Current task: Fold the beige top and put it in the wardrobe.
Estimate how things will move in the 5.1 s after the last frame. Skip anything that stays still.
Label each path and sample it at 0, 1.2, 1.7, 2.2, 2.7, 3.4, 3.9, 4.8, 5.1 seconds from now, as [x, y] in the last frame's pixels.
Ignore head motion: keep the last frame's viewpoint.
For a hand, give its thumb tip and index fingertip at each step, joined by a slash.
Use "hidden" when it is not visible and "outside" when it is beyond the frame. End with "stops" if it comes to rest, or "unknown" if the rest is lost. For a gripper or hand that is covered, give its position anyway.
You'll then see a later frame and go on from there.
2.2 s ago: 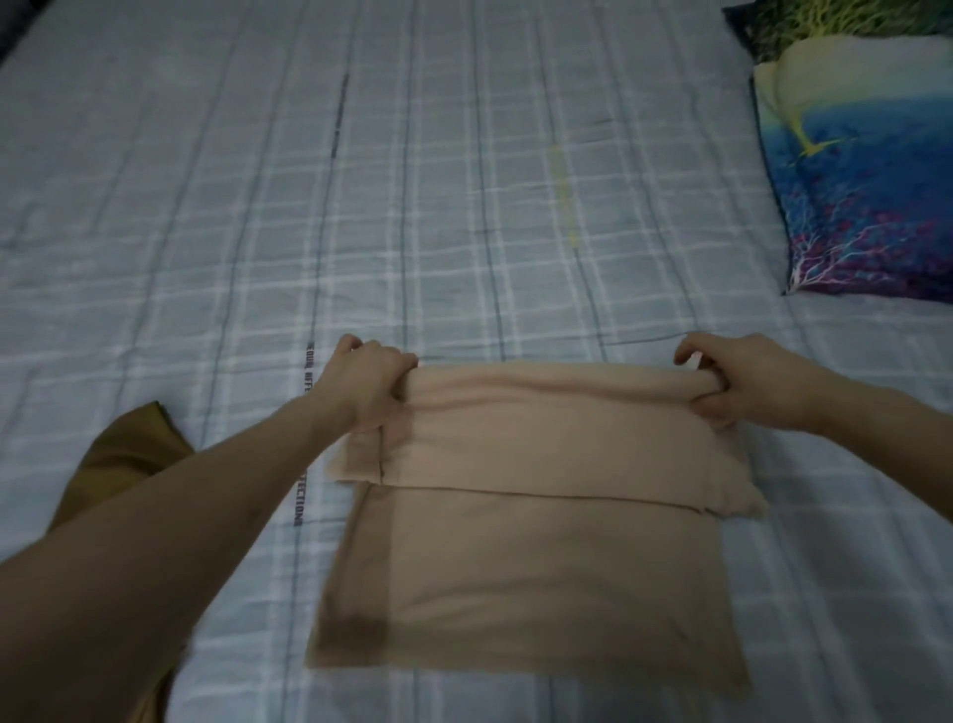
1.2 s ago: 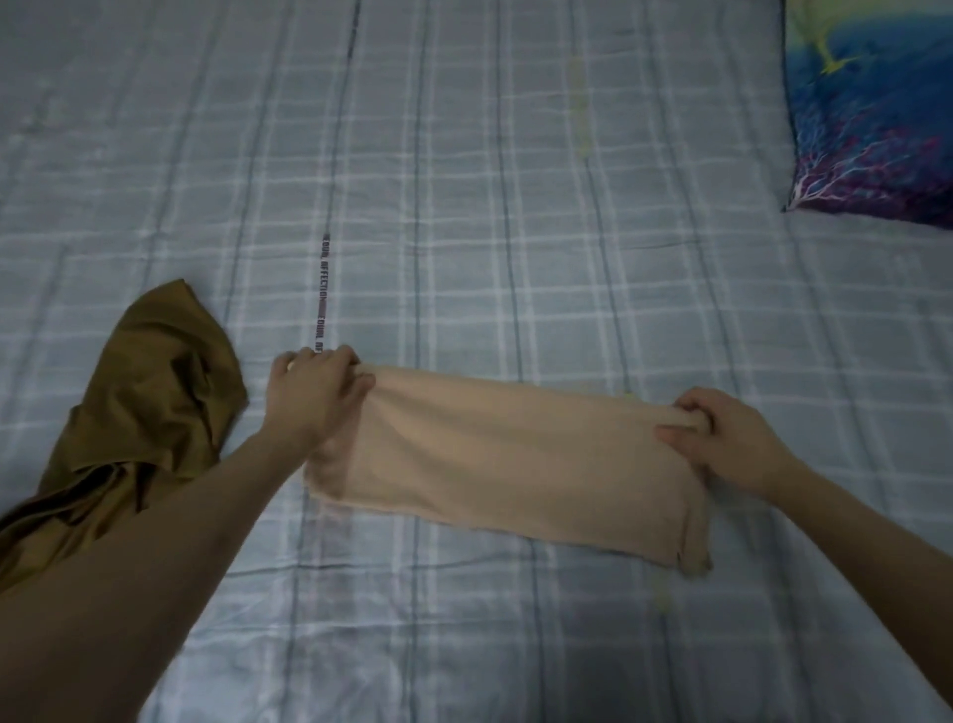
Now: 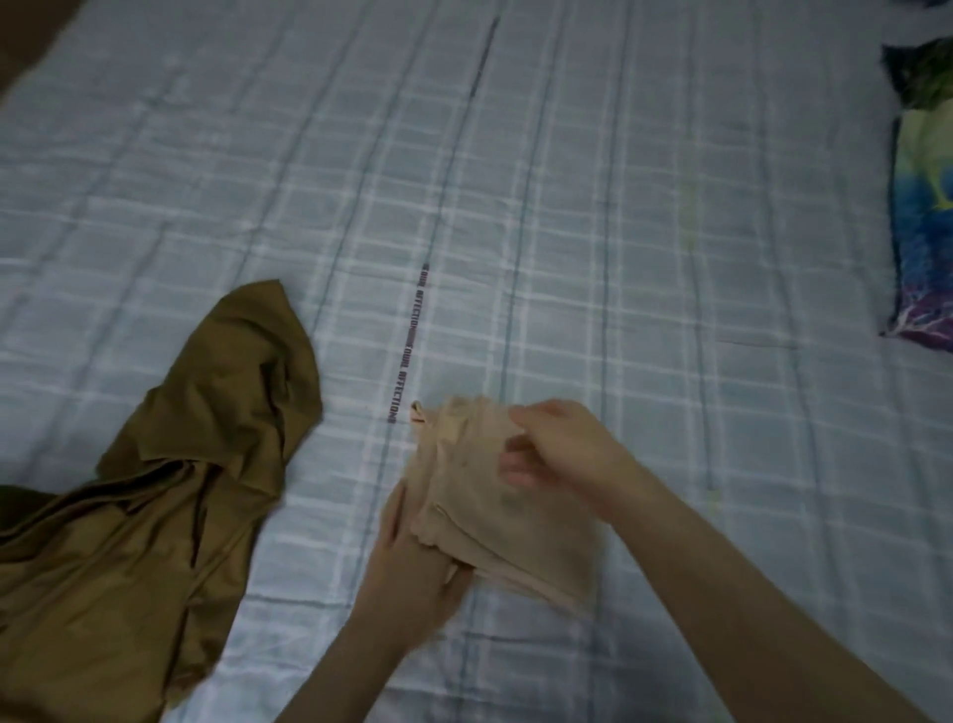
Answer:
beige top: [503, 510] [500, 524] outside hidden hidden hidden hidden hidden hidden
left hand: [477, 557]/[479, 513] [481, 482]/[484, 445] [435, 637]/[383, 563] unknown
right hand: [507, 411]/[515, 421] [558, 496]/[565, 460] [693, 525]/[637, 456] unknown

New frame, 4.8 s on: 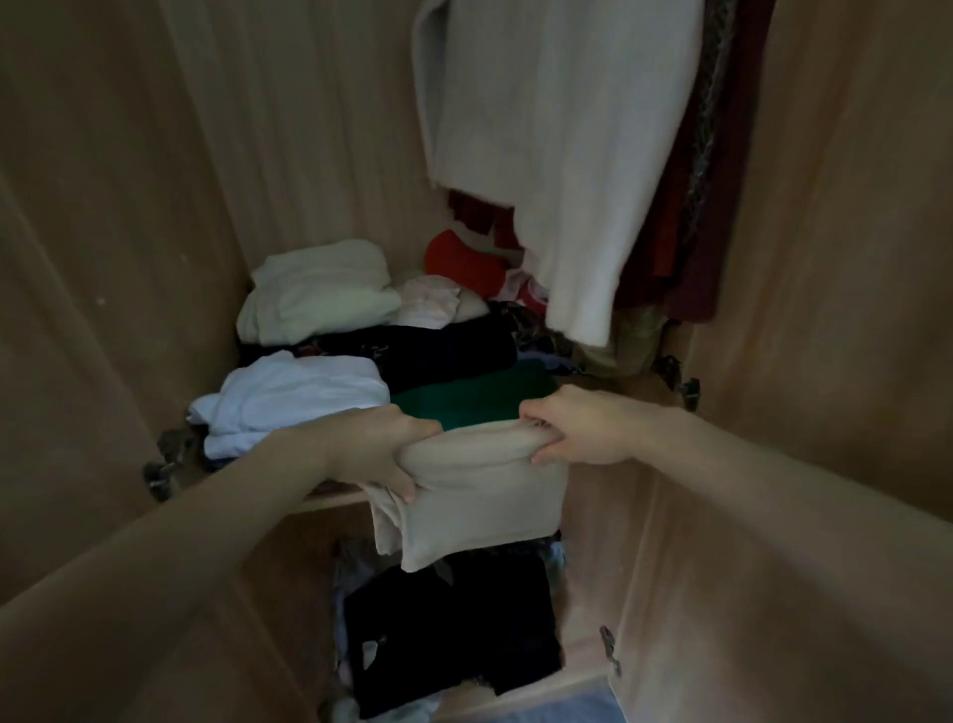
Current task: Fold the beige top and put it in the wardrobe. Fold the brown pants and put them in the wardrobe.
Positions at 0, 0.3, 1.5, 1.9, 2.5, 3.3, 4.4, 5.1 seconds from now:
beige top: [476, 489] [462, 363] [458, 397] [460, 401] [463, 396] [446, 405] hidden hidden
left hand: [419, 501]/[430, 461] [417, 374]/[422, 358] [455, 404]/[448, 381] [458, 406]/[447, 386] [457, 411]/[452, 393] [623, 500]/[636, 454] unknown
right hand: [529, 461]/[533, 440] [493, 353]/[498, 343] [469, 397]/[472, 381] [468, 400]/[472, 385] [489, 417]/[492, 397] [625, 509]/[662, 467] unknown

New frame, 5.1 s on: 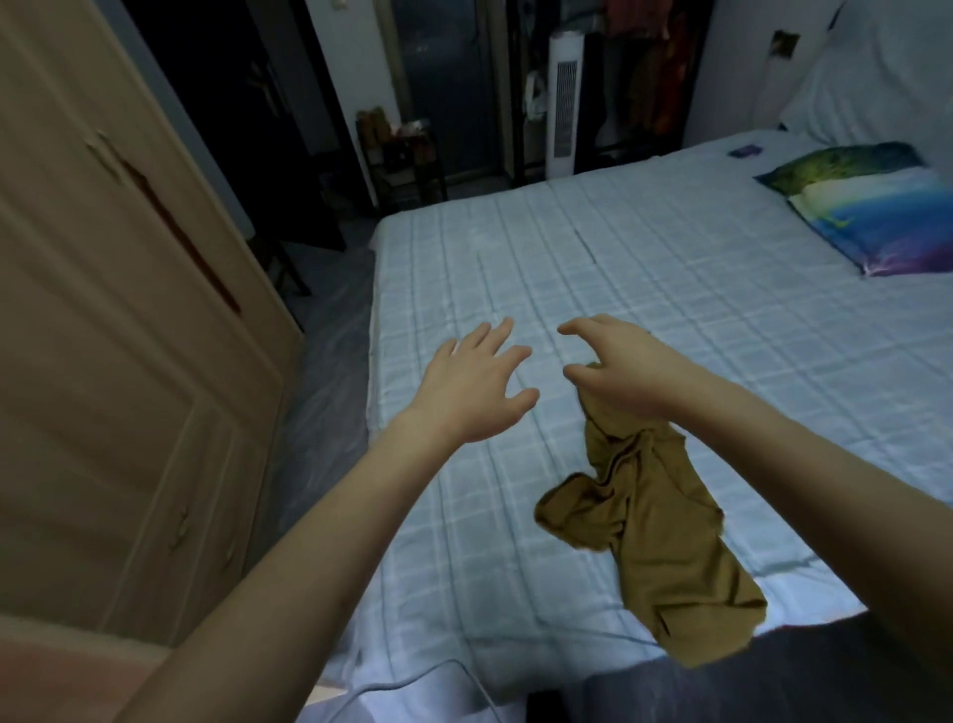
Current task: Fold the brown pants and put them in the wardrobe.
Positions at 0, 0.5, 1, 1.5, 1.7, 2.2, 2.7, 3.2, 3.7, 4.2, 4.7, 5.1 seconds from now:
brown pants: [652, 514] [652, 514] [636, 526] [623, 551] [634, 546] [624, 422] [688, 301] [739, 344] [718, 70] [679, 325] [689, 394] [685, 388]
left hand: [536, 386]/[529, 339] [604, 353]/[593, 322] [653, 461]/[637, 460] [595, 494]/[582, 480] [634, 490]/[631, 482] [619, 300]/[604, 299] [731, 89]/[717, 87] [727, 230]/[733, 234] outside [674, 342]/[696, 320] [683, 465]/[713, 427] [700, 481]/[699, 444]
right hand: [564, 362]/[560, 319] [649, 326]/[638, 299] [692, 413]/[669, 398] [639, 477]/[608, 444] [636, 464]/[623, 458] [718, 298]/[704, 293] [849, 104]/[858, 105] [890, 202]/[869, 210] outside [811, 327]/[787, 327] [815, 482]/[807, 465] [811, 479]/[811, 466]

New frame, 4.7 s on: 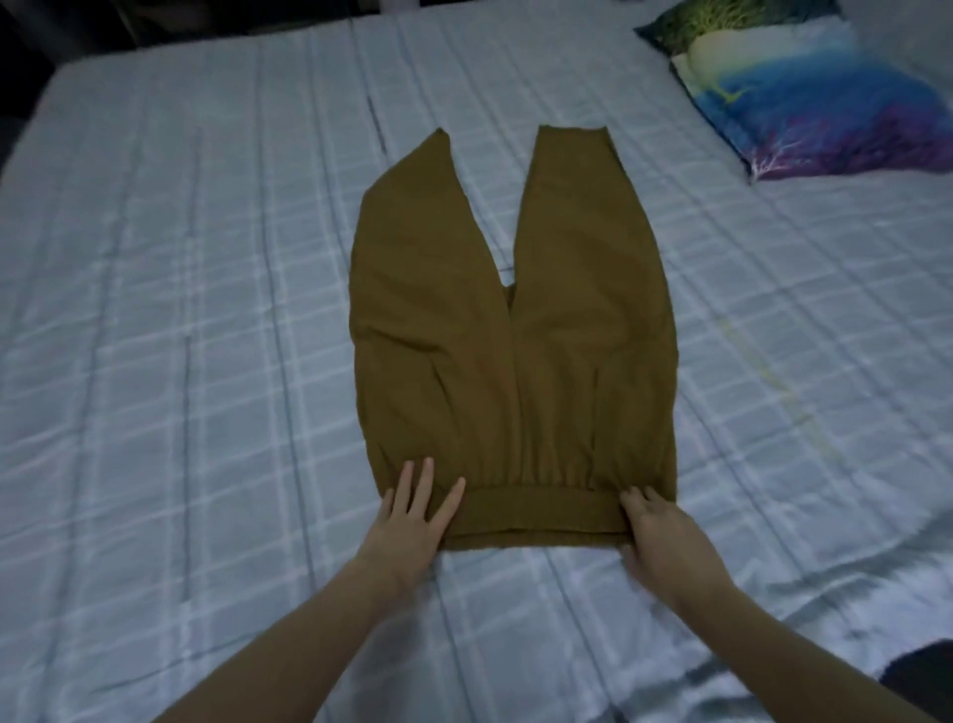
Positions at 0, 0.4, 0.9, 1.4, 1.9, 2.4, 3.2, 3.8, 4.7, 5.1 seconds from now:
brown pants: [514, 358] [523, 377] [549, 484] [561, 506] [543, 493] [557, 477] [633, 441] [588, 342] [547, 283] [562, 259]
left hand: [426, 531]/[459, 478] [448, 565]/[455, 492] [443, 716]/[471, 640] outside/[468, 685] [397, 585]/[370, 569] [441, 484]/[441, 461] [643, 492]/[643, 463] [482, 315]/[490, 300] [470, 200]/[465, 200] [511, 158]/[516, 160]
right hand: [630, 554]/[623, 518] [621, 557]/[628, 522] outside/[679, 676] outside/[589, 708] outside/[458, 686] [485, 680]/[496, 706] [709, 685]/[677, 645] [577, 406]/[580, 412] [532, 195]/[522, 202] [538, 169]/[530, 172]

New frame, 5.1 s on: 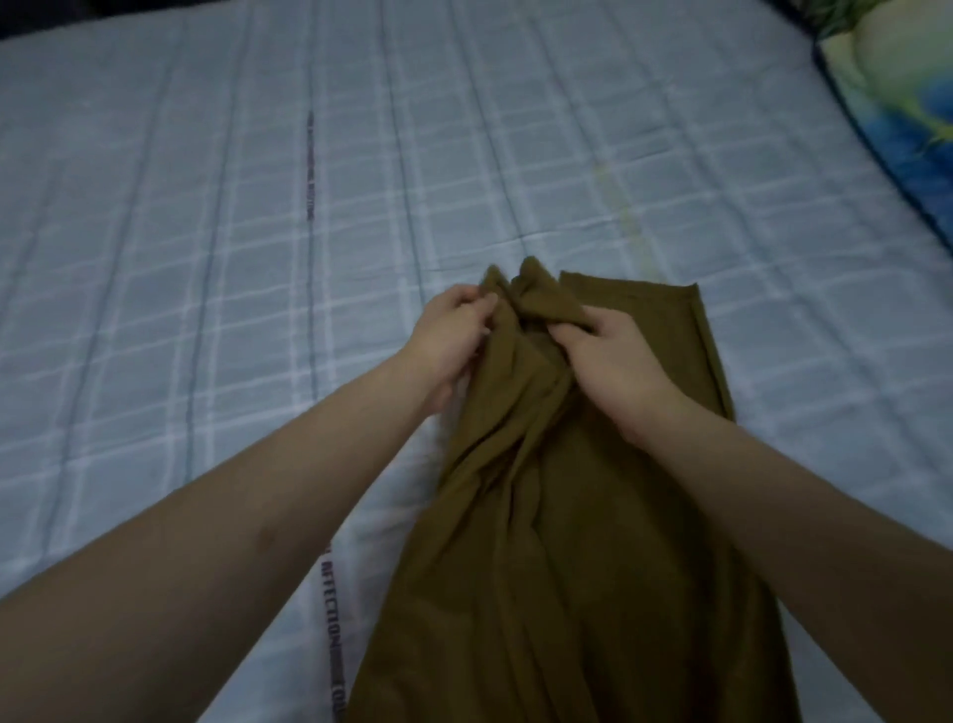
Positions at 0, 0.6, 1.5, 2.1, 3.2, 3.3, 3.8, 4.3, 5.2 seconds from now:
brown pants: [573, 537] [619, 512] [623, 512] [630, 543] outside outside outside outside outside
left hand: [493, 291]/[500, 298] [563, 270]/[565, 274] [614, 359]/[612, 311] [654, 642]/[720, 608] outside outside outside outside outside
right hand: [543, 324]/[526, 328] [717, 312]/[717, 356] [659, 306]/[661, 277] [648, 278]/[640, 269] unknown

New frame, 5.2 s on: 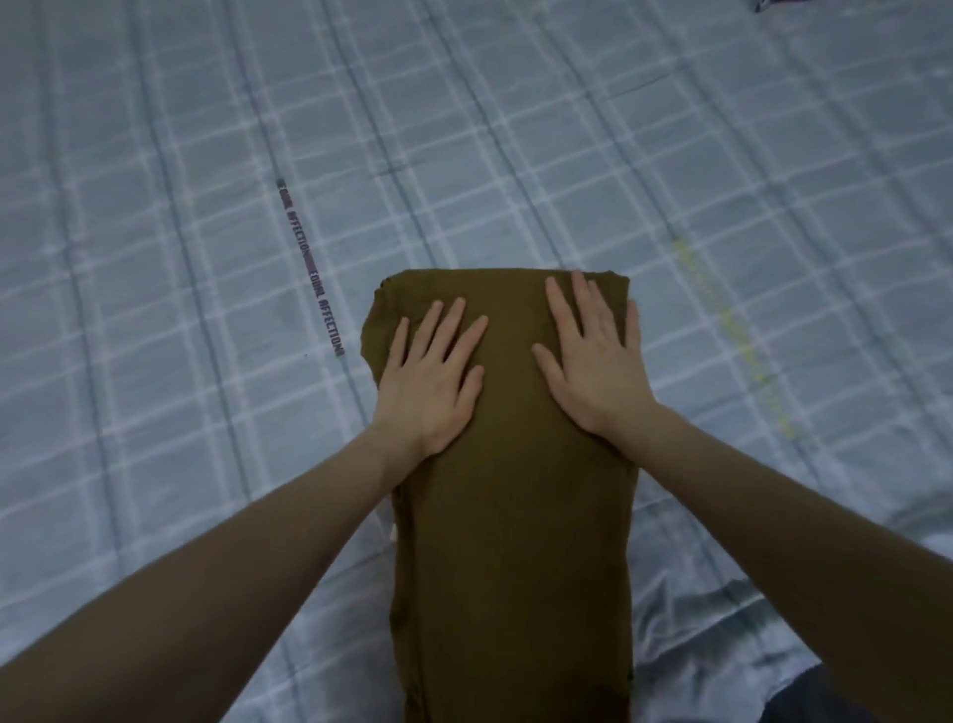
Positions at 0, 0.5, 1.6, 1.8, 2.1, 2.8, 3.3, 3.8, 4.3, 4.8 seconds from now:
brown pants: [512, 499] [510, 469] [506, 421] [505, 405] [505, 412] [507, 504] [504, 532] [507, 507] [503, 516] [521, 279]
left hand: [481, 364]/[481, 317] [485, 359]/[493, 334] [429, 194]/[428, 188] [427, 177]/[424, 171] [423, 190]/[422, 181] [395, 529]/[418, 512] [395, 438]/[407, 421] [488, 442]/[497, 390] [467, 423]/[476, 389] [411, 370]/[435, 358]
right hand: [539, 342]/[554, 283] [554, 354]/[559, 302] [582, 194]/[576, 184] [587, 169]/[583, 160] [593, 212]/[589, 212] [622, 578]/[600, 537] [578, 488]/[562, 451] [532, 449]/[534, 389] [551, 419]/[553, 401] [632, 410]/[622, 349]

